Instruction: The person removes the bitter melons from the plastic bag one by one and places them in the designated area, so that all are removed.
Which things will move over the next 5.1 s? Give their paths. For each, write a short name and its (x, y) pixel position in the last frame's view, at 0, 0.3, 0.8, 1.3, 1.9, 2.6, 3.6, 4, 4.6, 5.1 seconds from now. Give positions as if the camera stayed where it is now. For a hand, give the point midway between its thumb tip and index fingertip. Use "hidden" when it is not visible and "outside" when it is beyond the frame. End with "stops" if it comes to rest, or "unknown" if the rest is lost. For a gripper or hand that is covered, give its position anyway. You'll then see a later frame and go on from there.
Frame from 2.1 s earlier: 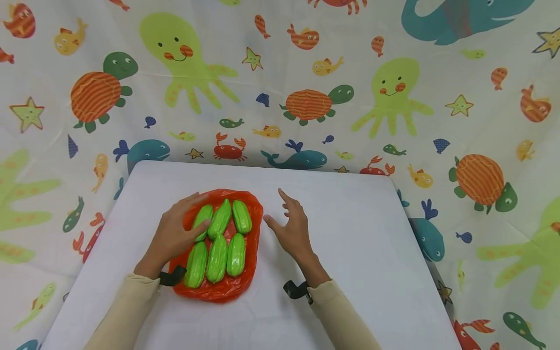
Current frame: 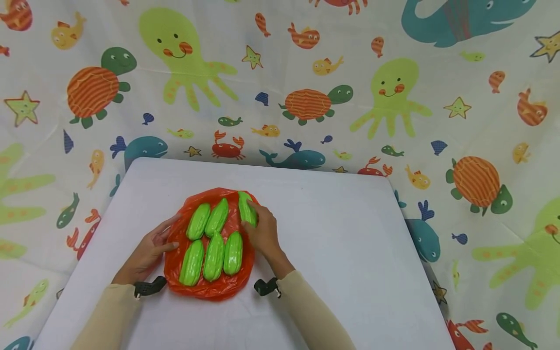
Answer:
green bitter melon: (248, 209) (263, 206) (286, 211) (286, 213) stops
green bitter melon: (233, 253) (233, 253) (233, 253) (233, 253) (233, 253) (233, 253) (234, 253) (240, 246) (261, 229) (280, 218)
right hand: (239, 210) (256, 207) (278, 213) (281, 213) (281, 213) (232, 248) (223, 256) (231, 249) (253, 232) (271, 221)

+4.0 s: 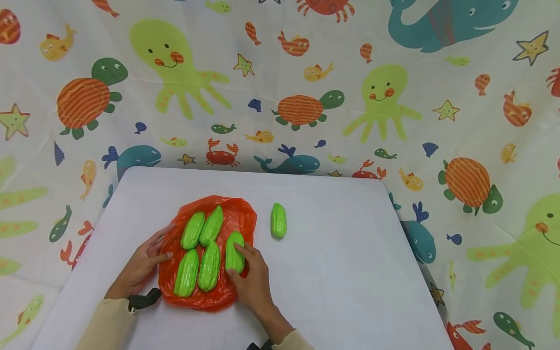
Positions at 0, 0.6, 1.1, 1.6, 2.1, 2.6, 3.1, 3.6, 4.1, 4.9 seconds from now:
green bitter melon: (235, 253) (256, 235) (275, 223) (291, 216) (302, 216) stops
right hand: (226, 256) (248, 239) (266, 227) (284, 218) (295, 218) (298, 219) (298, 218) (280, 223) (243, 241) (205, 261)

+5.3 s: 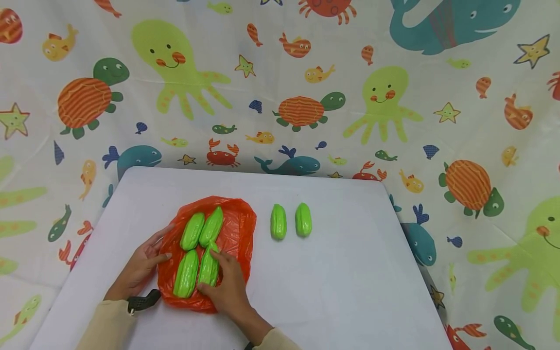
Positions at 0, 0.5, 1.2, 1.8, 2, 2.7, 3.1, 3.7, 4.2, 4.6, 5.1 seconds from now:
green bitter melon: (208, 267) (209, 267) (228, 255) (252, 251) (259, 252) (278, 261) (282, 261) stops
right hand: (197, 269) (198, 269) (219, 255) (244, 251) (251, 251) (271, 261) (275, 263) (275, 260) (267, 248) (252, 241) (231, 236)

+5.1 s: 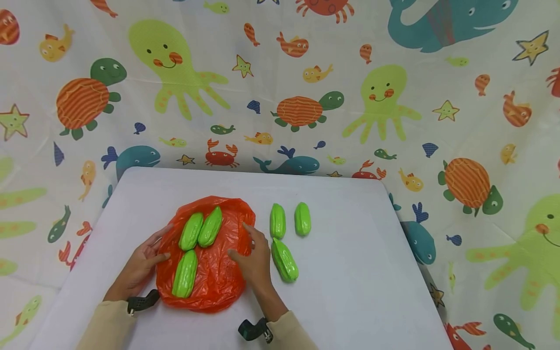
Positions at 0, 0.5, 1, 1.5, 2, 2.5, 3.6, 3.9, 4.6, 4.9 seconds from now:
green bitter melon: (210, 227) (210, 227) (210, 228) (210, 228) (214, 228) (227, 228) (271, 238) (282, 241) (305, 252) (311, 255)
right hand: (229, 236) (209, 231) (200, 228) (200, 227) (205, 230) (218, 231) (264, 239) (276, 244) (301, 254) (306, 257)

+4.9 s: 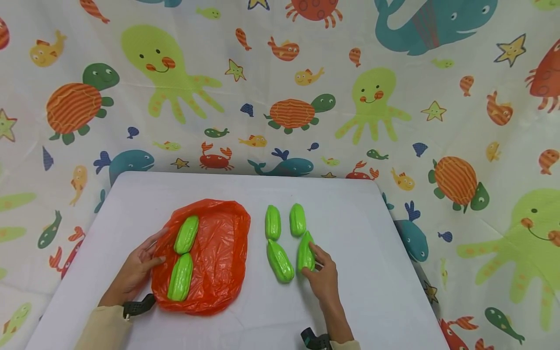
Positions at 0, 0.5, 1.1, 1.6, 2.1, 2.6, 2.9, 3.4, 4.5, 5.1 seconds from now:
green bitter melon: (180, 277) (180, 277) (180, 277) (180, 277) (180, 277) (180, 277) (180, 277) (180, 278) (195, 266) (221, 242)
right hand: (302, 258) (303, 259) (303, 251) (277, 247) (243, 247) (209, 252) (188, 259) (170, 269) (186, 256) (213, 233)

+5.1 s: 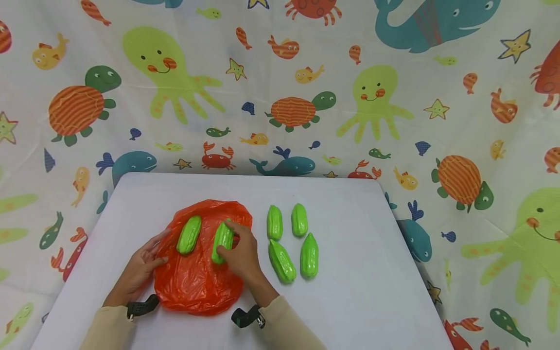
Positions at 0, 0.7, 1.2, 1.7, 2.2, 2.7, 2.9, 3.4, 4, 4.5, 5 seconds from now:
green bitter melon: (222, 242) (253, 226) (282, 218) (305, 214) (324, 215) (333, 219) stops
right hand: (214, 234) (249, 217) (276, 211) (303, 207) (322, 208) (330, 211) (331, 212) (323, 203) (279, 198) (238, 210) (198, 223)

